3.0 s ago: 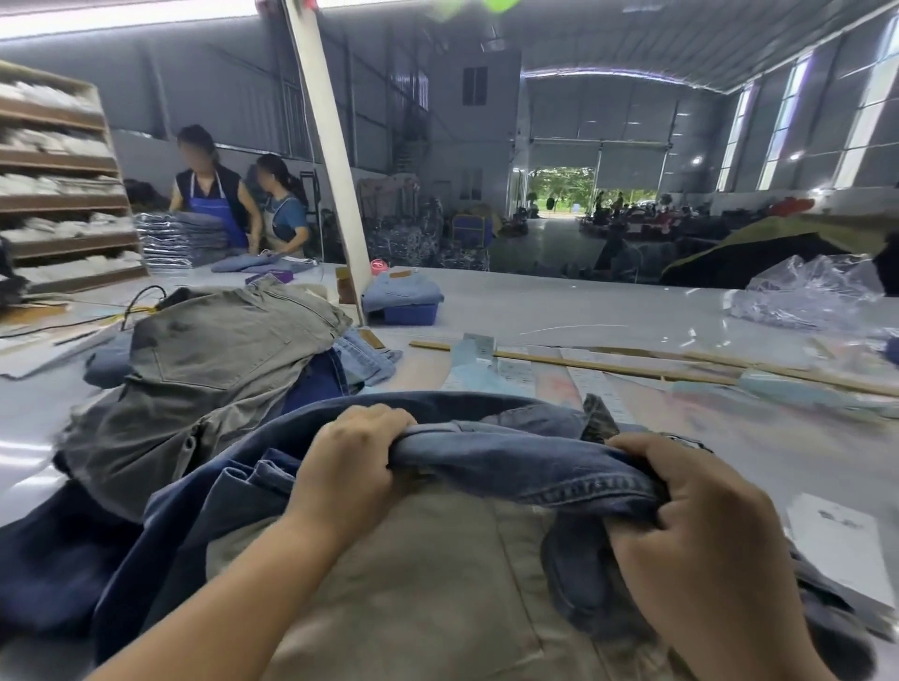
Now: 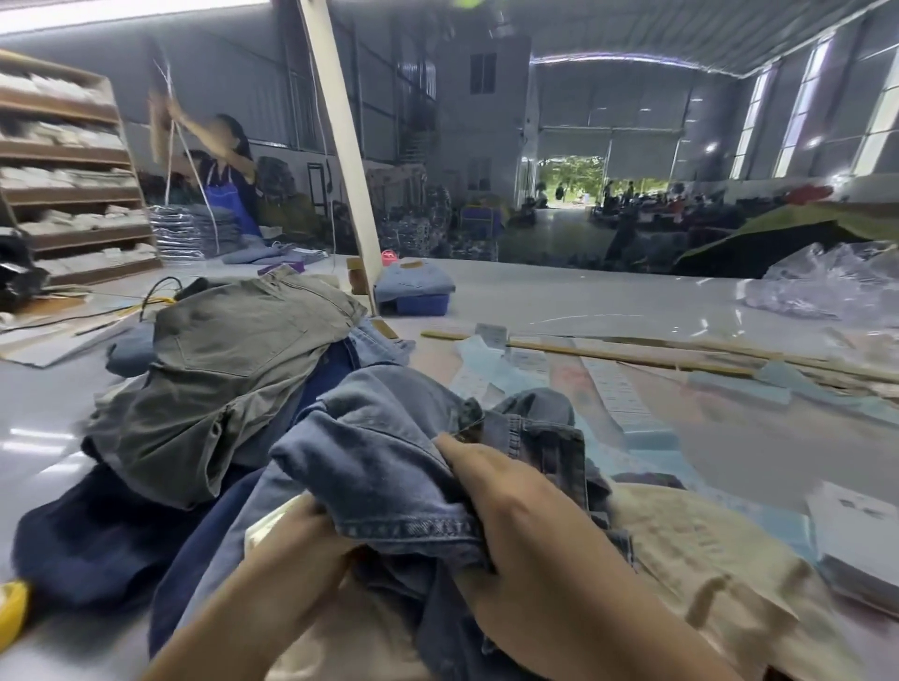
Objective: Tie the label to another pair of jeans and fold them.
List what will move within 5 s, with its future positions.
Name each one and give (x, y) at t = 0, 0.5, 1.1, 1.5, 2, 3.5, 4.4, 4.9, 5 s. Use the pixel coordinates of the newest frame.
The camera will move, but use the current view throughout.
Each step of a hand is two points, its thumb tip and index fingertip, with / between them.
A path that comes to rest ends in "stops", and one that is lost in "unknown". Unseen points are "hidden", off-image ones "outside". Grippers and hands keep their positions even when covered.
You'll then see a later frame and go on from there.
blue denim jeans: (407, 470) (394, 451) (444, 468) (474, 484) (481, 446) (472, 470) (398, 516) (579, 512) (562, 535)
right hand: (437, 544)/(415, 415) (530, 504)/(451, 425) (559, 475)/(552, 385) (579, 472)/(545, 409) (604, 424)/(622, 378) (657, 472)/(622, 409) (664, 521)/(649, 465) (707, 507)/(672, 433) (683, 555)/(649, 492)

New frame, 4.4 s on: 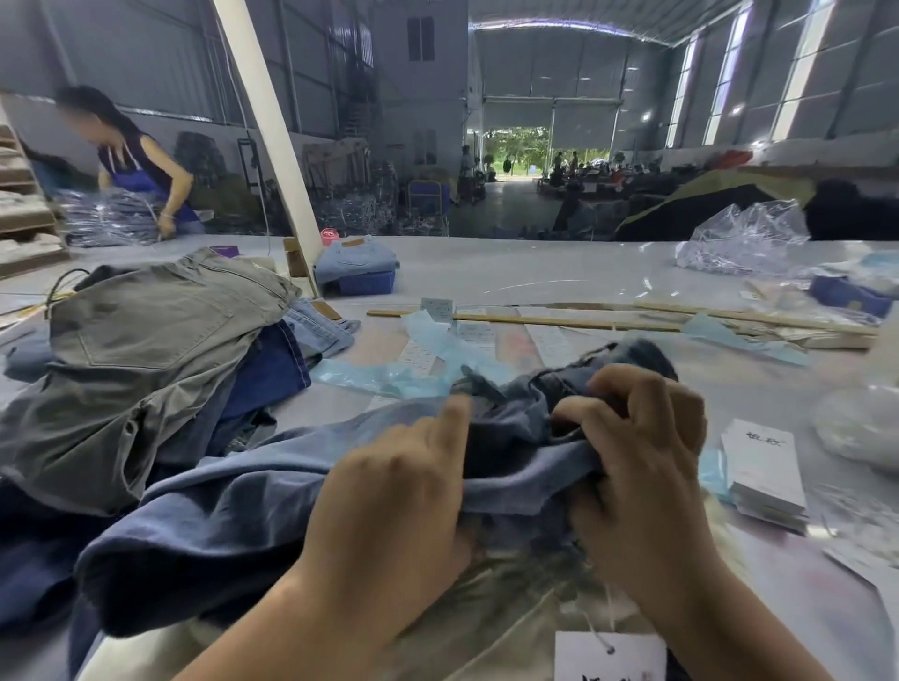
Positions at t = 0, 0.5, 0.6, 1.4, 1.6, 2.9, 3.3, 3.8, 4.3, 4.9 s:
blue denim jeans: (316, 491) (488, 465) (479, 490) (528, 558) (433, 510) (433, 474) (423, 475) (433, 479) (416, 478) (406, 470)
left hand: (456, 547)/(456, 430) (486, 515)/(464, 491) (476, 564)/(473, 529) (608, 481)/(569, 449) (642, 521)/(605, 463) (564, 485)/(581, 456) (547, 485)/(563, 468) (620, 441)/(586, 434) (562, 439)/(556, 454) (553, 437)/(547, 450)
right hand: (576, 465)/(562, 415) (606, 447)/(576, 381) (590, 494)/(559, 439) (664, 534)/(720, 422) (695, 566)/(704, 421) (688, 433)/(712, 359) (607, 506)/(606, 490) (601, 516)/(644, 416) (594, 459)/(657, 362) (575, 446)/(589, 406)

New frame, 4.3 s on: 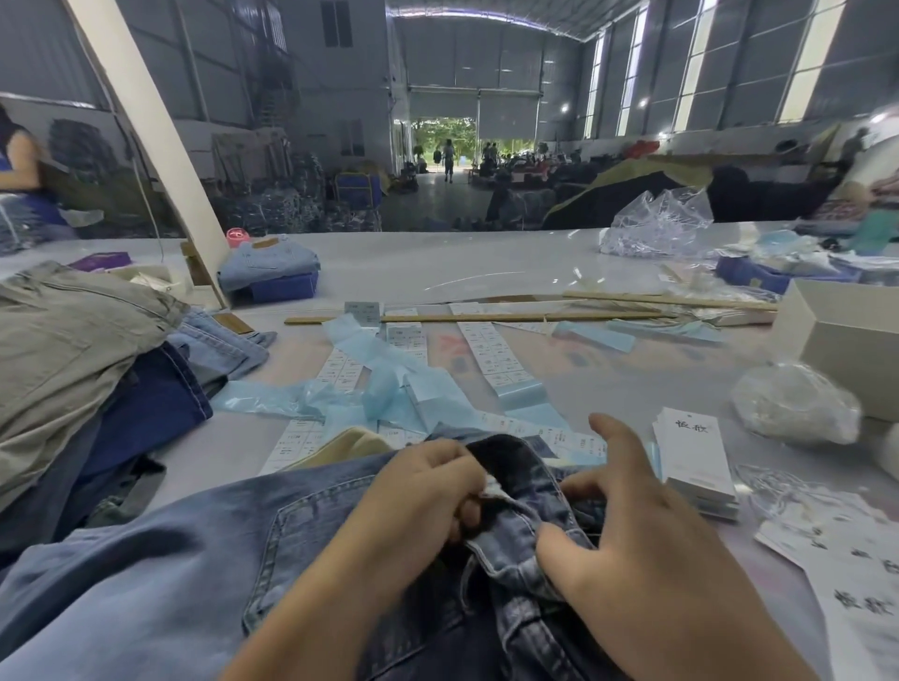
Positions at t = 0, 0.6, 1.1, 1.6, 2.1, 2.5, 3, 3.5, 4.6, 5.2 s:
blue denim jeans: (302, 562) (281, 567) (271, 579) (279, 590) (286, 585) (284, 579) (275, 588) (273, 591) (274, 575) (405, 601)
left hand: (487, 476)/(479, 498) (474, 478)/(469, 494) (468, 483)/(475, 490) (490, 491)/(491, 471) (472, 484)/(472, 487) (448, 491)/(439, 505) (435, 492)/(441, 506) (434, 512)/(416, 521) (457, 486)/(436, 517) (483, 388)/(458, 395)
right hand: (521, 507)/(584, 380) (499, 491)/(510, 442) (489, 502)/(461, 472) (484, 504)/(433, 498) (484, 489)/(452, 428) (473, 486)/(434, 439) (478, 494)/(420, 457) (481, 499)/(411, 478) (490, 492)/(434, 458) (528, 494)/(509, 498)

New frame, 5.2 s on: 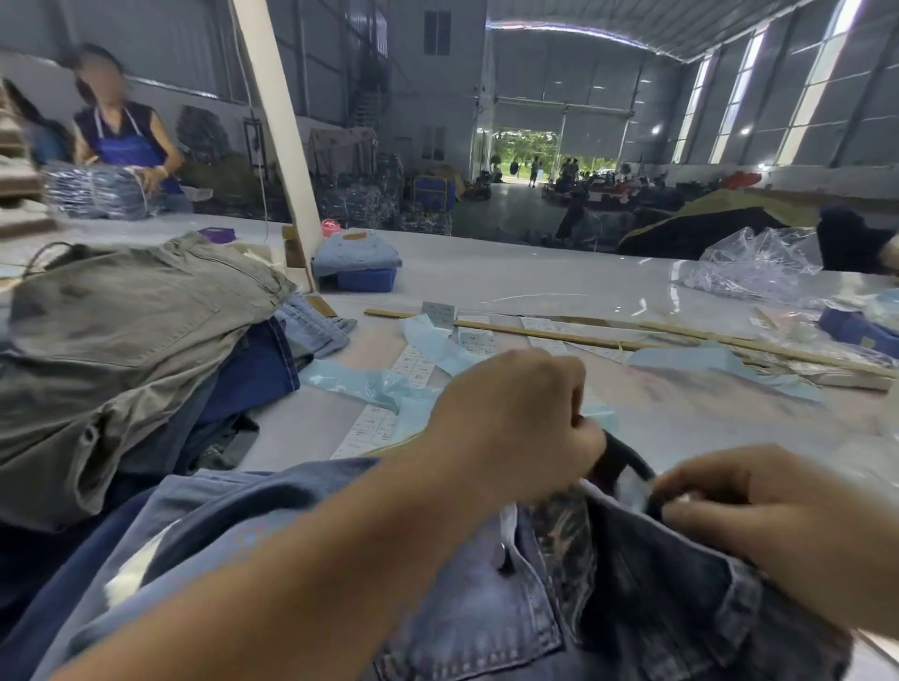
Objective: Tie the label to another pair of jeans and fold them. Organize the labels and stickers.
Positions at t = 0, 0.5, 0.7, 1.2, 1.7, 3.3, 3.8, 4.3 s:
blue denim jeans: (485, 597) (420, 542) stops
sticker strip with blue backing: (447, 351) (447, 351) (447, 351) (447, 351) (447, 351) (447, 351) (468, 303) (485, 300)
sticker strip with crumpled blue backing: (379, 389) (379, 389) (379, 389) (379, 389) (383, 383) (353, 372) (378, 402) (378, 402)
left hand: (600, 408)/(575, 411) (416, 404)/(413, 407) (333, 406)/(329, 412) (328, 431)/(337, 436) (360, 436)/(359, 426) (407, 389)/(403, 387) (484, 414)/(478, 419) (480, 420)/(477, 420)
right hand: (643, 519)/(618, 520) (463, 340)/(470, 343) (430, 378)/(434, 380) (426, 431)/(421, 435) (410, 448)/(415, 431) (485, 434)/(529, 407) (503, 422)/(505, 418) (552, 406)/(545, 402)

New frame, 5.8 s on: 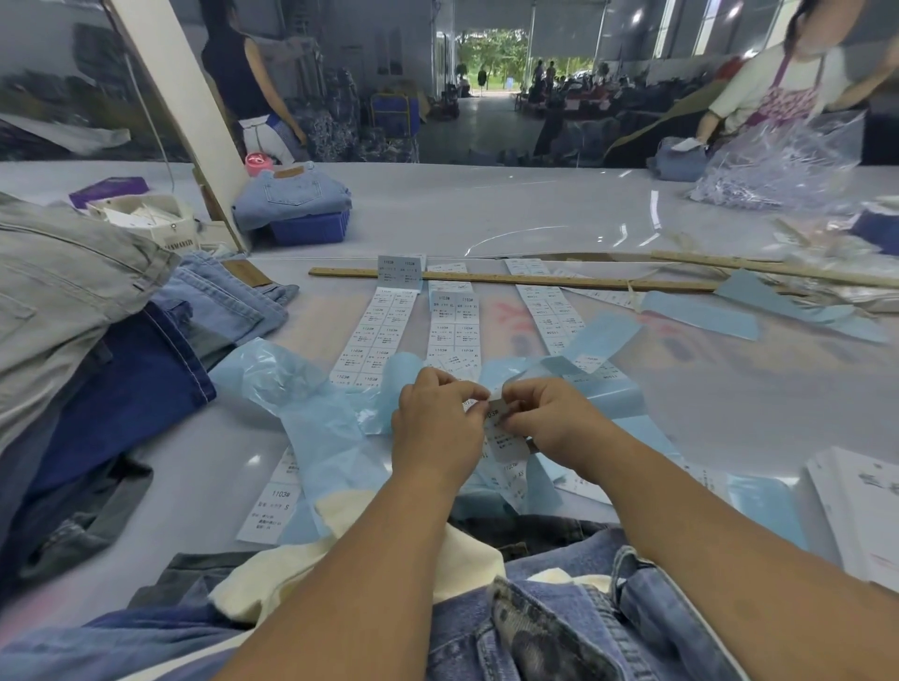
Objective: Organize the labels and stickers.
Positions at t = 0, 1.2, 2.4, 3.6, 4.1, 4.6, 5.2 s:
sticker strip with blue backing: (513, 386) (502, 423) (536, 415) (698, 412) stops
small white printed sticker: hidden hidden (492, 362) outside outside outside outside
left hand: (482, 390)/(486, 385) (431, 361)/(448, 373) (475, 359)/(498, 351) outside outside (894, 494)/outside outside
right hand: (503, 427)/(487, 417) (529, 425)/(501, 409) (578, 391)/(565, 381) outside outside outside outside

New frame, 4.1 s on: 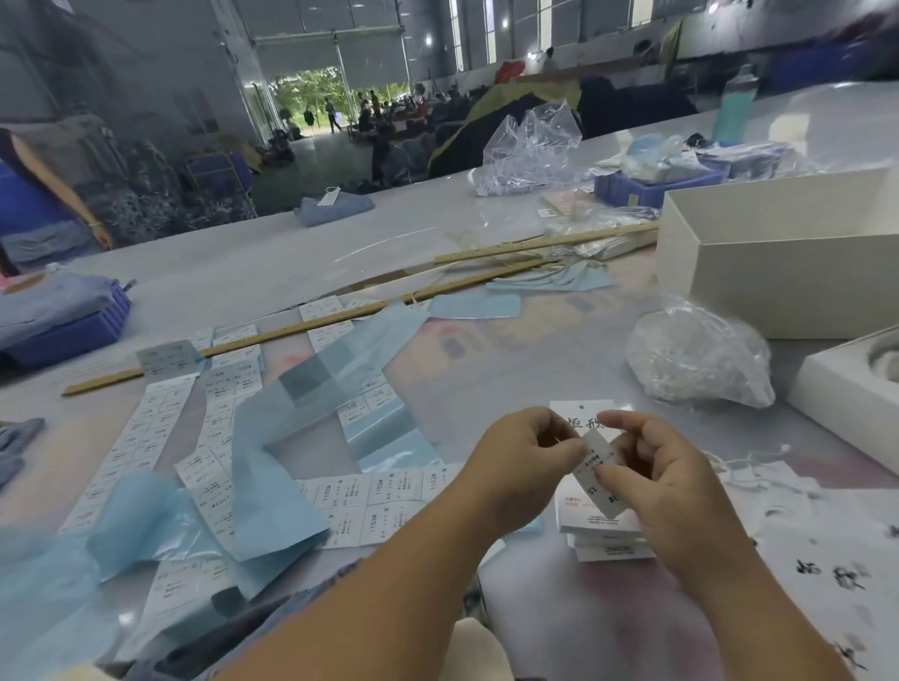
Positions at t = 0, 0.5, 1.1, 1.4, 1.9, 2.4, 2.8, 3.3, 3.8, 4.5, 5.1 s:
small white printed sticker: (600, 473) (586, 422) (599, 443) (593, 450) (590, 458) (582, 441) (590, 440) (601, 457) (596, 447) (595, 441) (585, 458)
left hand: (579, 441)/(580, 451) (561, 440)/(566, 434) (584, 454)/(583, 476) (572, 466)/(575, 488) (567, 470)/(569, 483) (559, 459)/(566, 476) (566, 460)/(575, 477) (571, 473)/(562, 435) (569, 481)/(564, 439) stops
right hand: (594, 468)/(592, 425) (613, 440)/(618, 428) (615, 441)/(604, 438) (607, 454)/(600, 429) (603, 460)/(593, 419) (599, 461)/(625, 400) (612, 458)/(610, 439) (627, 460)/(617, 439) (625, 459)/(619, 430) (627, 445)/(618, 427) (612, 465)/(599, 450)

